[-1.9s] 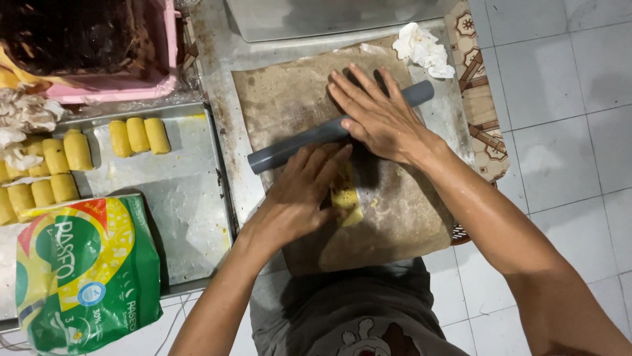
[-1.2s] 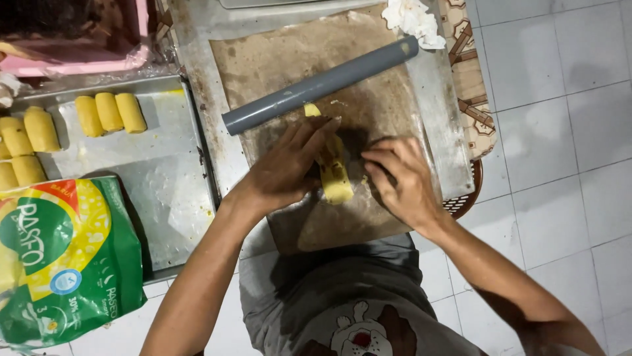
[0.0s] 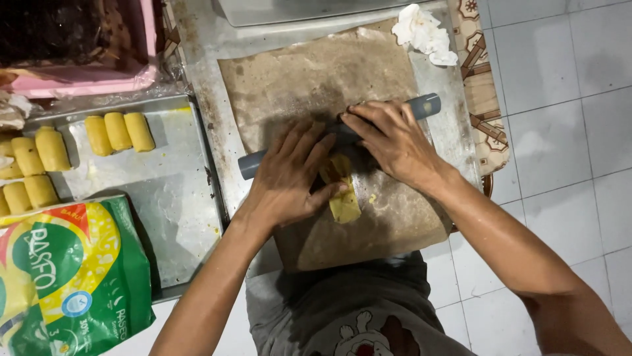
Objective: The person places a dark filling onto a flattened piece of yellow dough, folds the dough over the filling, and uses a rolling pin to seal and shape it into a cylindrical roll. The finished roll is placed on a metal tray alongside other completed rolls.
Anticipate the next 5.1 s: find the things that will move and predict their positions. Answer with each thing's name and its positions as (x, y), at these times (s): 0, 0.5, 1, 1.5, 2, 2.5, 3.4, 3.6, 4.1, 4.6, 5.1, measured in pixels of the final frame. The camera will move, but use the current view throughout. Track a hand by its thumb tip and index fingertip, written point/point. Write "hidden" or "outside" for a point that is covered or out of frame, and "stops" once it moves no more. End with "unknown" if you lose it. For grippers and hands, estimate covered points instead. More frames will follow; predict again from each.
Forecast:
gray pipe rolling pin: (340, 136) (342, 132) (342, 121) (376, 211) (371, 210) (364, 184) (363, 95) stops
left hand: (346, 185)/(332, 136) (356, 194)/(334, 119) (347, 192)/(351, 141) (350, 186)/(350, 176) (332, 200)/(343, 148) (322, 187)/(330, 132) (339, 213)/(343, 145) (337, 221)/(348, 152) (325, 209)/(348, 158) (329, 214)/(337, 202) (341, 206)/(338, 207)
right hand: (363, 141)/(347, 117) (356, 138)/(344, 99) (358, 123)/(353, 94) (386, 205)/(379, 179) (392, 197)/(379, 184) (411, 176)/(412, 149) (350, 222)/(354, 206) (346, 222)/(352, 208) (340, 219)/(342, 216) (346, 208)/(350, 207) (342, 220)/(354, 195)

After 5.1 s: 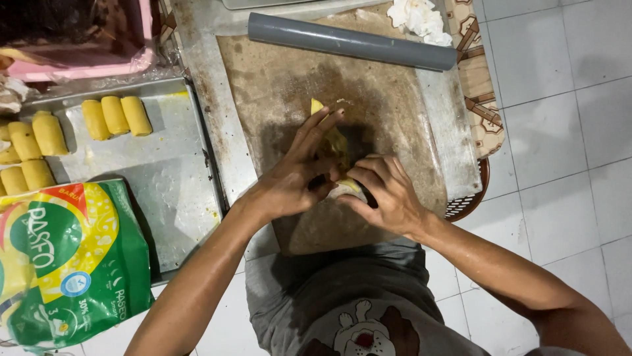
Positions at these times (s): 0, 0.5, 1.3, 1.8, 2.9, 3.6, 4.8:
yellow dough strip with filling: (337, 151) (334, 146) (333, 145) (333, 144) (330, 140) (329, 139) (334, 139)
left hand: (339, 183)/(336, 184) (330, 179)/(329, 177) (329, 169)/(327, 169) (325, 168)/(324, 168) (334, 163)/(325, 158) (321, 139)/(316, 140) (324, 142)/(329, 137)
right hand: (340, 199)/(351, 173) (353, 175)/(346, 172) (354, 178)/(350, 178) (354, 179)/(348, 173) (342, 154)/(338, 151) (337, 138)/(338, 134) (356, 173)/(358, 149)

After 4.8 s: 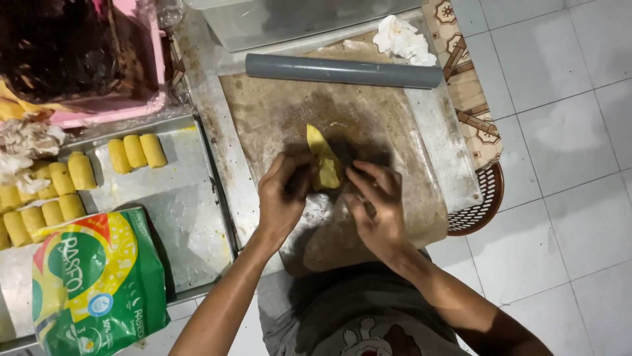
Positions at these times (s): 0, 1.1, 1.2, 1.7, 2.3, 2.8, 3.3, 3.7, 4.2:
left hand: (315, 166)/(319, 161) (317, 168)/(313, 157) (319, 168)/(315, 160) (316, 167)/(312, 152) (323, 165)/(320, 150) (302, 162)/(304, 147) (285, 179)/(309, 157) (286, 178)/(307, 151) (267, 160)/(276, 134)
right hand: (348, 194)/(348, 171) (331, 182)/(333, 155) (331, 183)/(332, 155) (350, 156)/(336, 141) (351, 148)/(322, 127) (352, 141)/(327, 112) (352, 141)/(326, 110) (347, 145)/(317, 116) (343, 81)/(338, 51)

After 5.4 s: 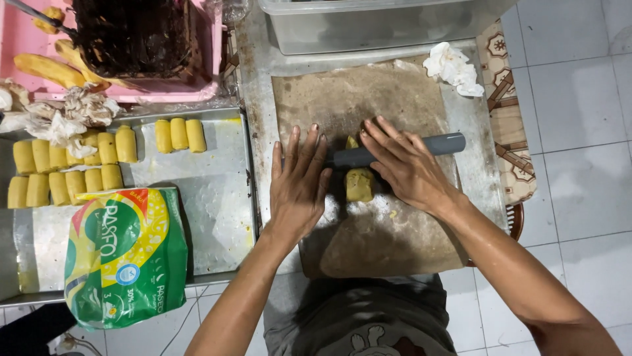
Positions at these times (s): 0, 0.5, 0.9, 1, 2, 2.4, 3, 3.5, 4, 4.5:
gray pipe rolling pin: (371, 155) (367, 151) (366, 143) (365, 139) (364, 124) (372, 157) (370, 152) (371, 137) (373, 119) (373, 113)
left hand: (330, 170)/(328, 142) (332, 154)/(317, 121) (333, 138)/(312, 107) (333, 132)/(312, 100) (328, 141)/(320, 120) (335, 171)/(325, 151) (338, 147)/(327, 107) (338, 112)/(325, 73) (336, 132)/(337, 115) (337, 158)/(339, 148)
right hand: (370, 165)/(359, 136) (366, 151)/(361, 118) (363, 139)/(359, 106) (362, 131)/(358, 98) (364, 105)/(380, 100) (376, 134)/(384, 122) (387, 125)/(381, 98) (383, 101)/(388, 55) (390, 48)/(397, 44) (379, 127)/(383, 101)

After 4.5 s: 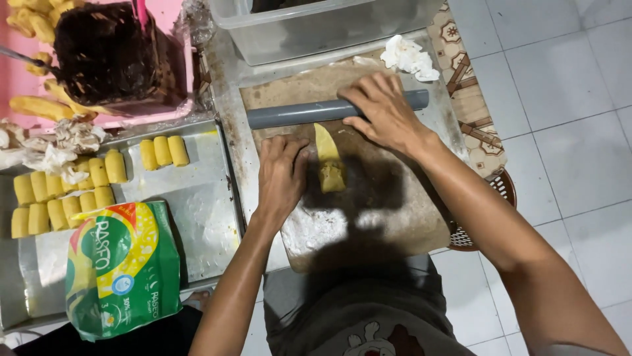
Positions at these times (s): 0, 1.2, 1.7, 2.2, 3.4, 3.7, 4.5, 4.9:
gray pipe rolling pin: (338, 109) (338, 137) (332, 101) stops
left hand: (306, 153)/(308, 144) (314, 112)/(300, 71) (296, 125)/(298, 110) (297, 153)/(302, 140) (338, 205)/(320, 166) (336, 201)/(323, 168) (330, 155)/(334, 148) (341, 156)/(336, 150)
right hand: (344, 121)/(343, 97) (344, 128)/(345, 93) (345, 73)/(346, 45) (327, 135)/(322, 132) (325, 148)/(327, 138) (327, 152)/(325, 143) (339, 160)/(333, 134) (341, 155)/(333, 134)

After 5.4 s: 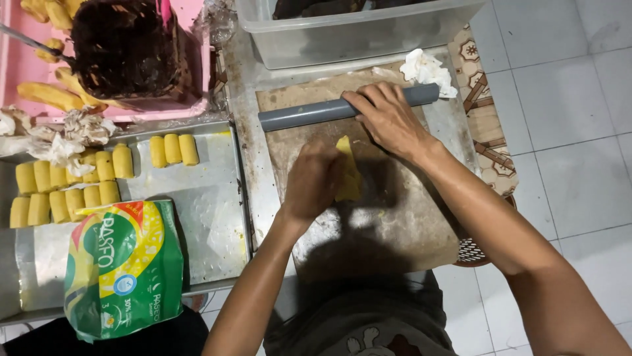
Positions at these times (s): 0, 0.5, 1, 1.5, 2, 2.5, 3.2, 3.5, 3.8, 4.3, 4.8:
gray pipe rolling pin: (350, 108) (354, 154) (354, 158) (354, 148) (350, 131) (342, 107) stops
left hand: (343, 166)/(343, 169) (320, 164)/(324, 150) (328, 179)/(326, 151) (334, 164)/(323, 134) (334, 119)/(316, 80) (354, 214)/(338, 175) (345, 209)/(341, 176) (345, 206)/(341, 176) (350, 206)/(338, 165) (355, 204)/(334, 150) (353, 195)/(343, 161)
right hand: (359, 115)/(347, 97) (365, 162)/(350, 142) (364, 166)/(347, 145) (354, 154)/(343, 123) (351, 112)/(336, 80) (349, 135)/(337, 138) (345, 153)/(348, 153) (350, 166)/(347, 161) (344, 168)/(340, 166) (352, 172)/(345, 156) (345, 169)/(339, 161)

